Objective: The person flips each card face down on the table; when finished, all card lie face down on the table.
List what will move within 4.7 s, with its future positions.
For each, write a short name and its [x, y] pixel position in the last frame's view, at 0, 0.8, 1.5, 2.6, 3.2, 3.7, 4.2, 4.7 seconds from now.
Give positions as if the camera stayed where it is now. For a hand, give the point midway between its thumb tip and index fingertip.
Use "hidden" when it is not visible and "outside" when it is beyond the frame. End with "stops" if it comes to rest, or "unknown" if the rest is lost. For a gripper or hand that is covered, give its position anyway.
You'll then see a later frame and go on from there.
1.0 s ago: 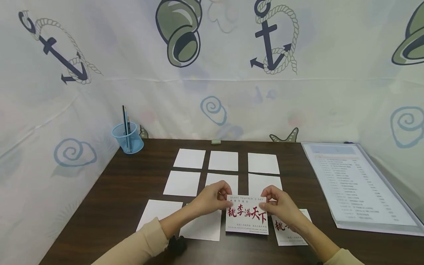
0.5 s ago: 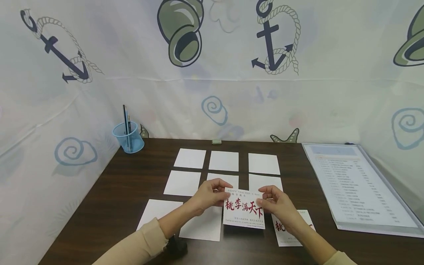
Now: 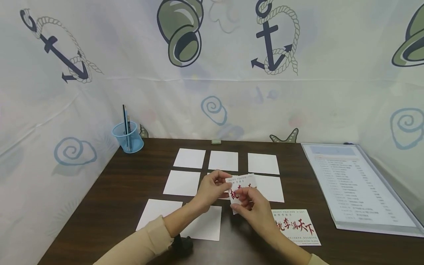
white card with red calligraphy: [242, 191] [236, 188] [234, 180] [243, 212] [245, 224] stops
left hand: [225, 180] [229, 175] [214, 174] [220, 205] [222, 216] [223, 220] [237, 212] [268, 219]
right hand: [229, 199] [233, 188] [246, 183] [255, 209] [256, 222] [256, 223] [279, 209] [296, 215]

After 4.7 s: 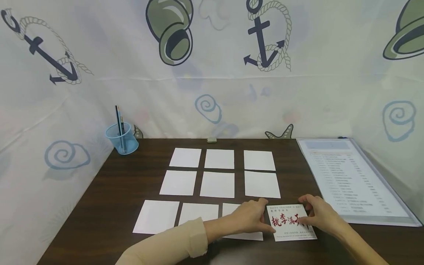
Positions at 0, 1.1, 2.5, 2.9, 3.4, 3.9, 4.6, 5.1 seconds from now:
white card with red calligraphy: [291, 222] [292, 222] [289, 219] [279, 205] [276, 183] [271, 178] [272, 178] [279, 190]
left hand: [265, 216] [266, 216] [263, 206] [256, 191] [255, 178] [260, 176] [247, 174] [255, 184]
right hand: [292, 211] [294, 212] [293, 206] [286, 192] [263, 193] [264, 192] [287, 178] [293, 186]

